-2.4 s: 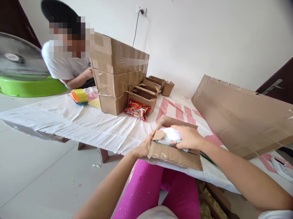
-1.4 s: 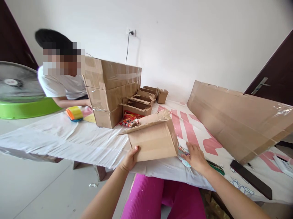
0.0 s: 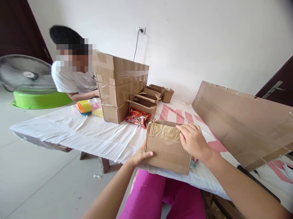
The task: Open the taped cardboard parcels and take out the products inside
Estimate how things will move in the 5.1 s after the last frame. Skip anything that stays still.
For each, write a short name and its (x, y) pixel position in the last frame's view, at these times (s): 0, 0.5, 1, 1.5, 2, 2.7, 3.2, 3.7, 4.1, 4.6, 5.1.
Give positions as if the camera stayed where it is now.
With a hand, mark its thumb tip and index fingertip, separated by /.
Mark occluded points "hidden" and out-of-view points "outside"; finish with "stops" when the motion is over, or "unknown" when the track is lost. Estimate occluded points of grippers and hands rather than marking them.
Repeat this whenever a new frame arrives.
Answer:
left hand: (153, 153)/(155, 140) (154, 154)/(155, 138) (153, 155)/(155, 137) (153, 157)/(155, 137) (154, 157)/(155, 138) (153, 157)/(154, 137) (153, 156)/(154, 137) (153, 159)/(155, 138) stops
right hand: (183, 133)/(174, 127) (171, 129)/(170, 130) (162, 130)/(165, 131) (169, 125)/(169, 129) (185, 145)/(180, 145) (180, 148)/(178, 149) (182, 141)/(179, 144) (179, 144)/(178, 144) (180, 143)/(180, 148) (178, 146)/(178, 151) (180, 143)/(181, 147)

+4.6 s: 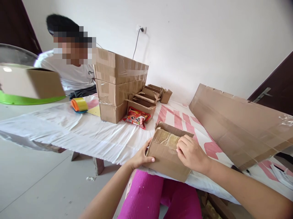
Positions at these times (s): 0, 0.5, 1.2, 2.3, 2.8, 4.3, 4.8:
small cardboard box with torn flaps: (169, 153) (169, 152) (171, 153) (170, 152) (170, 153) (174, 158) (176, 157)
right hand: (179, 147)/(179, 152) (181, 144)/(182, 147) (183, 135)/(184, 139) (182, 142)/(182, 146) (180, 144)/(182, 148) (190, 152)/(191, 157) (193, 149)/(190, 146)

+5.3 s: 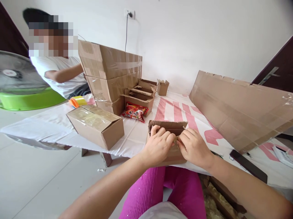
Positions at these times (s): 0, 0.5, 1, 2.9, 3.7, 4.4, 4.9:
small cardboard box with torn flaps: (168, 144) (167, 144) (162, 135) (160, 135) (140, 117) (136, 113) (136, 113)
strip of clear tape: (177, 139) (179, 140) (199, 133) hidden hidden hidden hidden
left hand: (172, 141)/(173, 141) (174, 143)/(174, 143) (163, 135)/(163, 136) (144, 146)/(147, 150) (142, 137)/(131, 124) (155, 149)/(160, 148) (175, 189)/(177, 190)
right hand: (179, 140)/(180, 145) (182, 141)/(181, 147) (206, 132)/(207, 133) unknown

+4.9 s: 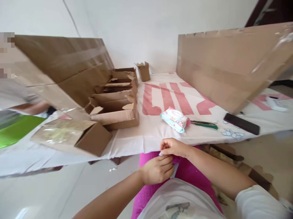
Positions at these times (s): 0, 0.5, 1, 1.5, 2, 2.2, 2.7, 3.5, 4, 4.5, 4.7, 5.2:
pack of wet wipes: (175, 120) (175, 120) (175, 120) (175, 119) (165, 100) (159, 126) (121, 138) (125, 125) (128, 117) (126, 106) stops
left hand: (172, 170)/(174, 170) (172, 171)/(176, 173) (163, 145)/(166, 143) (165, 112)/(165, 111) (161, 105)/(154, 100) (155, 139)/(148, 128) (127, 148)/(113, 144) (127, 129)/(117, 124) (130, 121)/(121, 115) (128, 111)/(120, 105) (127, 111)/(118, 106) (130, 118)/(124, 108)
right hand: (159, 153)/(161, 150) (223, 127)/(222, 129) (215, 127)/(212, 125) (178, 128)/(183, 117) (172, 103)/(175, 100) (166, 129)/(169, 122) (137, 147)/(132, 133) (144, 138)/(142, 137) (145, 139)/(142, 138) (146, 138)/(143, 137) (146, 135)/(144, 135) (147, 132)/(146, 134)

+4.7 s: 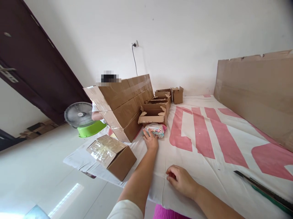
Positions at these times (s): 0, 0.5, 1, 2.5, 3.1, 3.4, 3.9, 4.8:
cardboard parcel with yellowish tape: (112, 156) (112, 156) (125, 158) (192, 191) (195, 192) (195, 193) (204, 191) (187, 193)
green utility knife: (265, 191) (265, 191) (265, 191) (187, 168) (256, 189) (291, 187) hidden hidden
left hand: (156, 136)/(149, 129) (155, 153)/(152, 139) (105, 146)/(109, 149) (165, 192)/(168, 175) (166, 192)/(168, 177) (166, 190)/(168, 177) (167, 191)/(166, 176) (161, 171)/(162, 164)
right hand: (170, 177)/(167, 176) (171, 174)/(170, 175) (171, 166)/(170, 163) (196, 174)/(180, 168) outside/(246, 191) (292, 200)/(276, 175) (254, 197)/(243, 181) outside

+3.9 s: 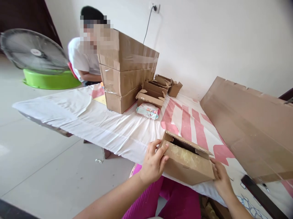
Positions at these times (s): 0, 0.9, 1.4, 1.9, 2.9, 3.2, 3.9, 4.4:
cardboard parcel with yellowish tape: (188, 161) (179, 159) (182, 156) (182, 156) (182, 156) (182, 156) (185, 156) (188, 155)
left hand: (166, 155)/(168, 145) (155, 144)/(157, 139) (162, 198)/(161, 197) (170, 208)/(168, 209) unknown
right hand: (212, 168)/(208, 159) (204, 178)/(201, 175) (176, 212)/(176, 202) (172, 215)/(174, 210) (240, 187)/(237, 187) (232, 166)/(229, 163) (200, 160)/(200, 142) (183, 157)/(178, 156)

